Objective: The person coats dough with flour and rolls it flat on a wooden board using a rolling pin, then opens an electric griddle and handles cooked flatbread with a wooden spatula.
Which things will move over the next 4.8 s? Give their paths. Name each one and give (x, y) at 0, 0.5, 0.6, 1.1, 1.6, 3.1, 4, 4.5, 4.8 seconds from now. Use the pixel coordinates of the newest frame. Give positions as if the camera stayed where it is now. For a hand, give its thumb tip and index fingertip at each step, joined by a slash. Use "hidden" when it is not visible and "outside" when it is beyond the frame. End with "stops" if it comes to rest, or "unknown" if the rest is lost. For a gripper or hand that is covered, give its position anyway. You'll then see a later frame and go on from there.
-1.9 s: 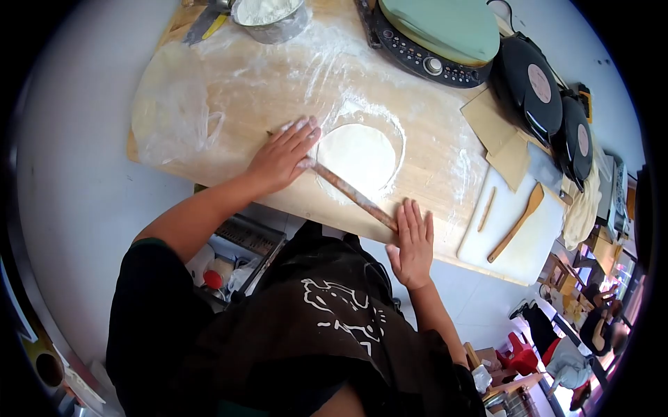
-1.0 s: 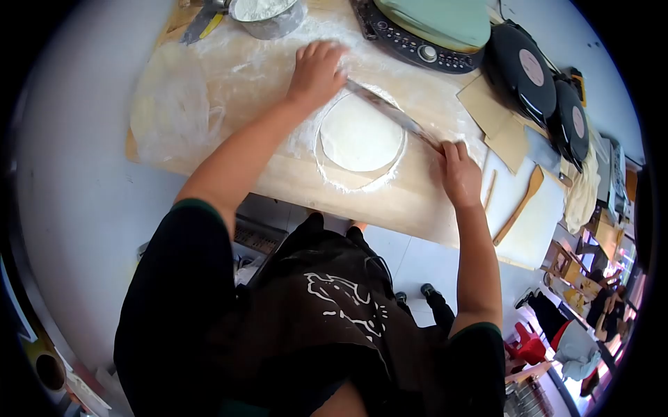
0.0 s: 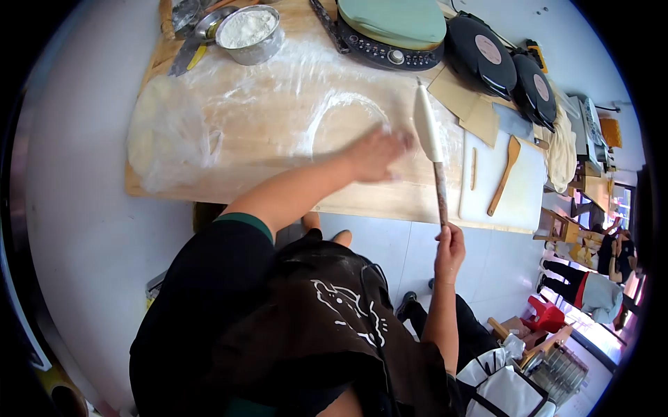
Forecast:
wooden rolling pin: (436, 162) (449, 157) (436, 152) (383, 172) (367, 177) (385, 169) (424, 197) (370, 176) (405, 174)
round white dough sheet: (426, 123) (438, 120) (427, 121) (373, 146) (357, 152) (386, 142) (427, 161) (395, 159) (403, 150)
left hand: (394, 174)/(403, 141) (319, 157)/(305, 123) (345, 159)/(331, 124) (367, 141)/(368, 114) (358, 148)/(366, 123) (379, 163)/(390, 139) (473, 199)/(488, 180) (360, 142)/(357, 152) (416, 136)/(412, 123)
right hand: (445, 227)/(441, 226) (461, 216)/(462, 214) (455, 212)/(455, 208) (423, 225)/(422, 208) (420, 236)/(416, 216) (432, 235)/(429, 215) (415, 267)/(424, 245) (383, 236)/(391, 216) (444, 231)/(443, 212)

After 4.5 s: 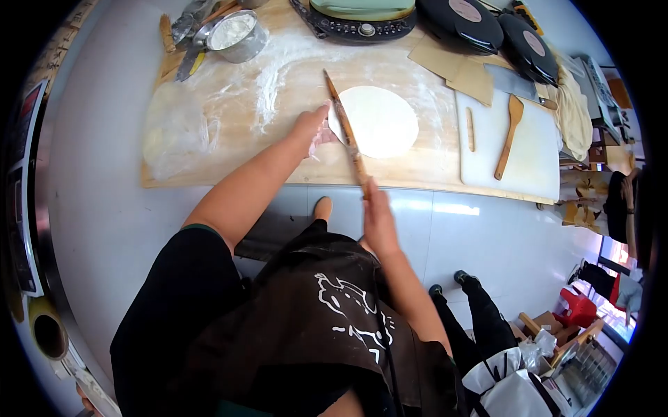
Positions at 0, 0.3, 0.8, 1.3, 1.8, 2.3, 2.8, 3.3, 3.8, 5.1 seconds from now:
wooden rolling pin: (351, 141) (390, 138) (350, 159) (366, 156) (365, 141) (407, 127) (466, 123) (456, 128) (357, 144) (398, 158)
round white dough sheet: (375, 122) (381, 112) (348, 126) (357, 123) (391, 111) (396, 100) (456, 97) (439, 96) (359, 118) (402, 121)
left hand: (335, 109)/(337, 121) (391, 96)/(388, 85) (343, 147)/(352, 122) (388, 141)/(400, 119) (365, 111)/(364, 99) (381, 138)/(385, 132) (448, 108)/(438, 80) (299, 89)/(277, 71) (325, 98)/(320, 73) (434, 163)/(440, 137)
right hand: (372, 202)/(377, 179) (441, 194)/(436, 173) (415, 221)/(406, 196) (388, 235)/(392, 210) (365, 215)/(372, 193) (427, 182)/(422, 175) (479, 193)/(470, 184) (469, 190)/(466, 180) (388, 202)/(389, 180) (390, 226)/(400, 204)

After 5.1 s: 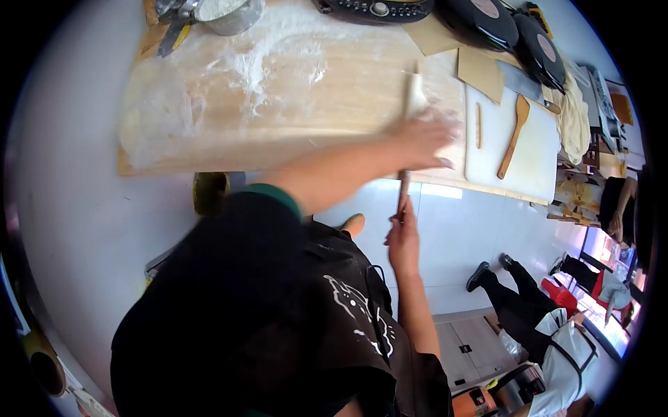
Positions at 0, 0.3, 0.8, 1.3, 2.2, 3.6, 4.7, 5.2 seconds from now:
wooden rolling pin: (409, 149) (342, 122) (377, 143) (383, 127) (350, 126) (412, 146) (367, 157) (377, 139)
round white dough sheet: (416, 111) (375, 113) (381, 110) (379, 103) (367, 107) (407, 117) (382, 109) (386, 109)
left hand: (448, 158)/(455, 131) (336, 97)/(332, 102) (367, 133)/(380, 108) (390, 81)/(392, 59) (321, 105)/(320, 99) (462, 144)/(481, 123) (344, 148)/(370, 124) (389, 113)/(404, 90)
right hand: (396, 221)/(408, 198) (356, 193)/(363, 170) (427, 213)/(421, 189) (422, 199)/(420, 174) (364, 198)/(370, 173) (420, 225)/(426, 202) (409, 234)/(406, 212) (388, 216)/(393, 191)

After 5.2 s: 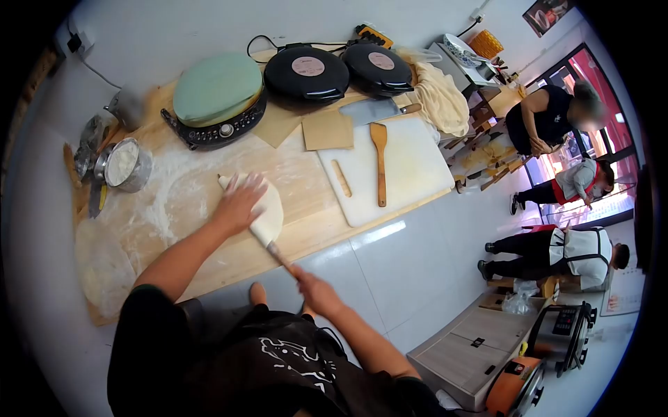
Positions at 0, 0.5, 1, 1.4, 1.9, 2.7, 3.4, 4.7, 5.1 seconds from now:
wooden rolling pin: (262, 235) (285, 236) (285, 259) (278, 238) (280, 243) (263, 223) (268, 220) (281, 241) (259, 249)
round white dough sheet: (258, 208) (257, 208) (269, 248) (257, 221) (261, 225) (251, 214) (254, 212) (265, 223) (275, 216)
left hand: (262, 210)/(265, 186) (292, 204)/(277, 185) (202, 310)/(205, 308) (212, 302)/(203, 293) (298, 231)/(298, 207) (226, 226)/(227, 231) (231, 217)/(232, 212) (319, 231)/(322, 206) (248, 232)/(246, 225)
right hand: (302, 287)/(295, 266) (337, 253)/(332, 235) (282, 294)/(270, 287) (314, 277)/(310, 244) (328, 286)/(320, 265) (315, 263)/(306, 245) (328, 257)/(316, 240) (329, 295)/(323, 273) (297, 300)/(290, 279)

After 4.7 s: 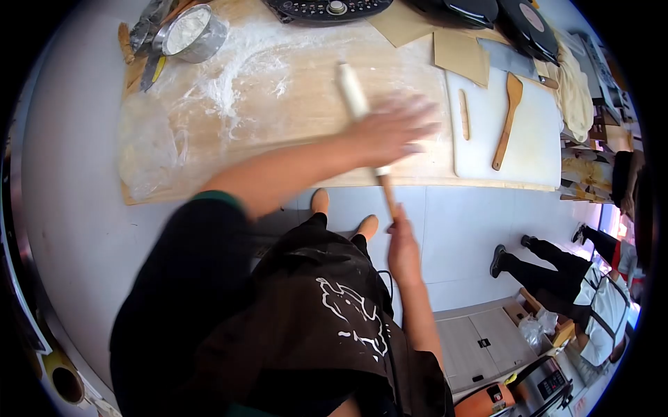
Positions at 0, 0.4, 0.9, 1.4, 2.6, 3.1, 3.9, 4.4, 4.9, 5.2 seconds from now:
wooden rolling pin: (372, 144) (340, 142) (368, 121) (376, 128) (347, 160) (346, 142) (331, 131) (363, 160) (364, 134) (374, 148)
round white dough sheet: (361, 115) (377, 112) (364, 112) (364, 112) (362, 117) (354, 112) (368, 111) (365, 116) (370, 106) (360, 110)
left hand: (422, 154)/(439, 128) (335, 117)/(335, 108) (362, 46)/(361, 18) (407, 21)/outside (338, 154)/(354, 130) (352, 127)/(363, 98) (317, 112)/(317, 114) (352, 155)/(362, 126) (372, 107)/(382, 79) (414, 157)/(430, 128)
right hand: (394, 232)/(401, 205) (356, 220)/(361, 193) (424, 200)/(419, 174) (424, 201)/(420, 173) (406, 231)/(398, 206) (380, 211)/(377, 185) (361, 203)/(361, 179) (428, 224)/(417, 202) (404, 207)/(397, 180) (403, 233)/(402, 204)

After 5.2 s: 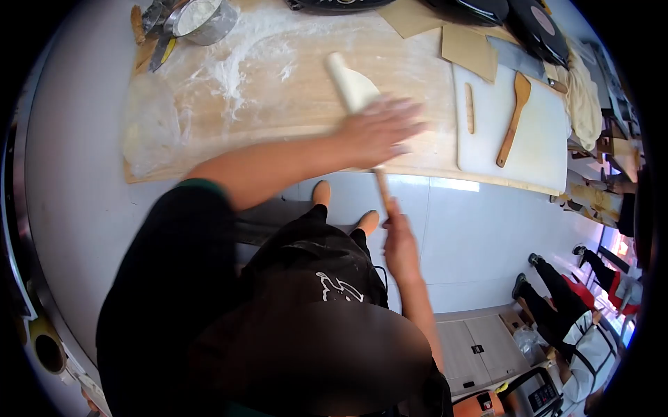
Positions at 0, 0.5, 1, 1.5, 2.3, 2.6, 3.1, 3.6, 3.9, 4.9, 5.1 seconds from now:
wooden rolling pin: (368, 140) (338, 124) (395, 113) (380, 128) (227, 379) (210, 395) (261, 385) (265, 413) (241, 327) (362, 79) (345, 85)
round white dough sheet: (358, 101) (381, 96) (366, 97) (392, 89) (198, 334) (186, 361) (227, 354) (235, 360) (235, 360) hidden hidden
round bamboo tray: hidden hidden hidden hidden (237, 373) (237, 369) (237, 362) (233, 342) (219, 342) (219, 342) hidden
left hand: (409, 151)/(427, 123) (330, 97)/(330, 80) (307, 79)/(299, 72) (349, 21)/(355, 25) (290, 351)/(290, 337) (273, 393)/(272, 372) (268, 386)/(265, 378) (275, 369)/(271, 363) (288, 344)/(285, 330) (234, 87)/(213, 62) (183, 130)/(166, 114)
right hand: (393, 228)/(394, 198) (352, 199)/(358, 170) (424, 195)/(426, 169) (404, 192)/(407, 174) (268, 361)/(264, 343) (221, 374)/(219, 364) (287, 362)/(268, 356) (295, 376)/(276, 386) (338, 301)/(294, 309) (389, 139)/(382, 108) (287, 113)/(269, 95)

